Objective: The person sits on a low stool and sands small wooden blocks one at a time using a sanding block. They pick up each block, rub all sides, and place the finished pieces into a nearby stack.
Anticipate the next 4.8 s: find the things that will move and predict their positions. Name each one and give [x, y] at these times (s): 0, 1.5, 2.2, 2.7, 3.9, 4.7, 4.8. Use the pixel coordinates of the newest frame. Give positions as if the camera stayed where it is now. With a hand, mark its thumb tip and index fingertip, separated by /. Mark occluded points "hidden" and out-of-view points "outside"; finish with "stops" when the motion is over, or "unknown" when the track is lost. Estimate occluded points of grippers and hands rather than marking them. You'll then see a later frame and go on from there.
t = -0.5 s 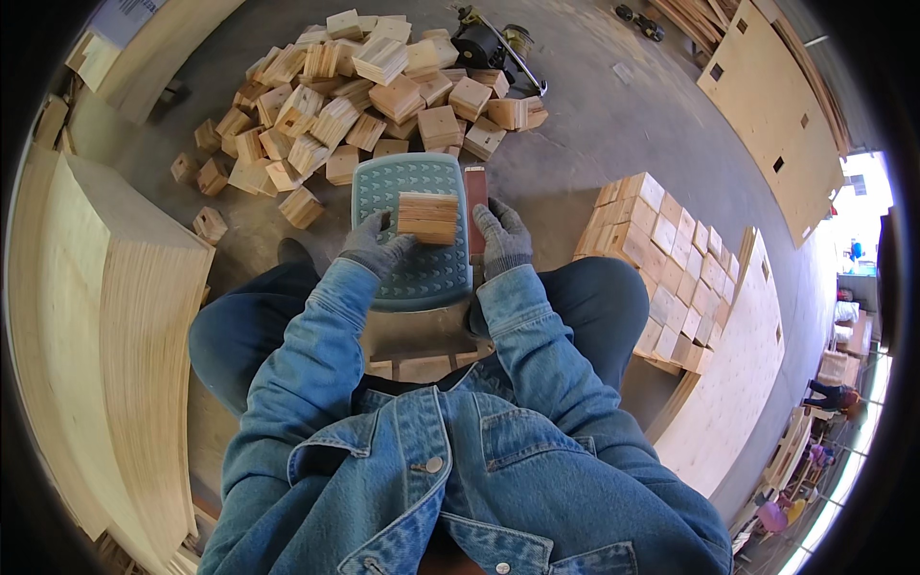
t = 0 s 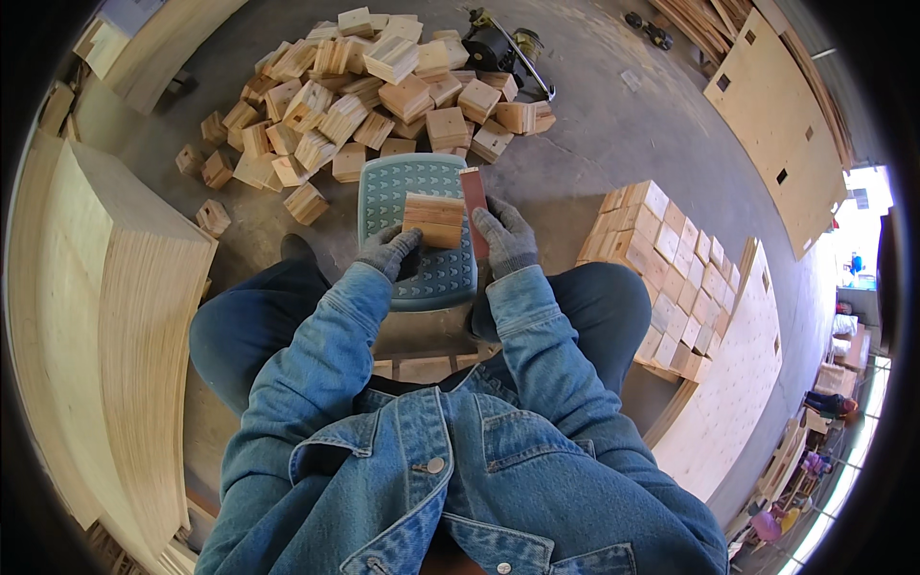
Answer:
reddish-brown sanding block: [474, 208] [438, 204] [436, 224] [424, 202] [414, 176] [391, 195] [410, 161]
left hand: [418, 232]/[412, 226] [440, 232]/[415, 188] [436, 236]/[412, 187] [436, 229]/[412, 186] [440, 223]/[417, 186] [429, 219]/[415, 189] [443, 223]/[424, 191]
right hand: [475, 213]/[482, 198] [441, 243]/[437, 205] [438, 260]/[432, 224] [428, 242]/[425, 203] [413, 215]/[413, 178] [405, 235]/[400, 197] [408, 204]/[408, 167]

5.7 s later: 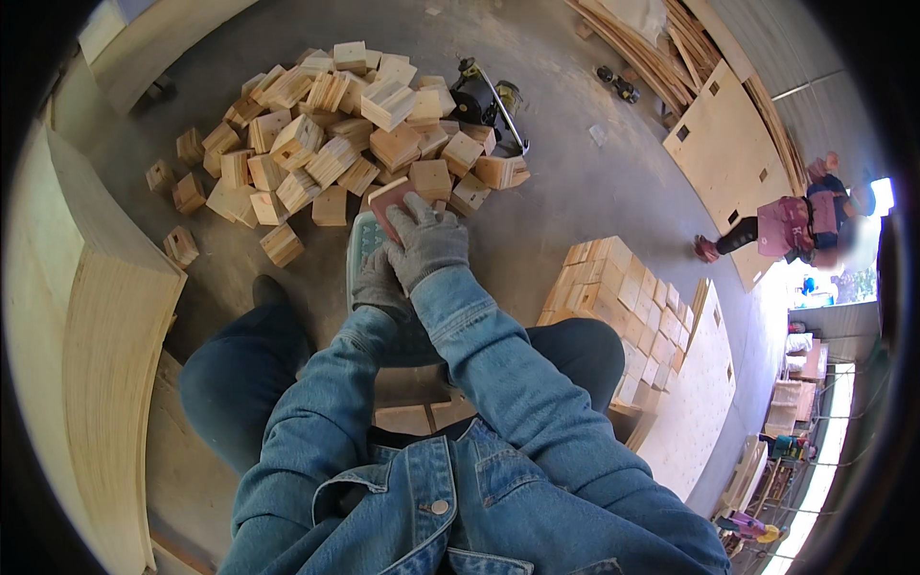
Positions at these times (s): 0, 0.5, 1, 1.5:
reddish-brown sanding block: [394, 208] [422, 285] [429, 238] [432, 235]
right hand: [390, 253]/[394, 215] [424, 326]/[420, 288] [422, 277]/[425, 238] [431, 275]/[434, 238]

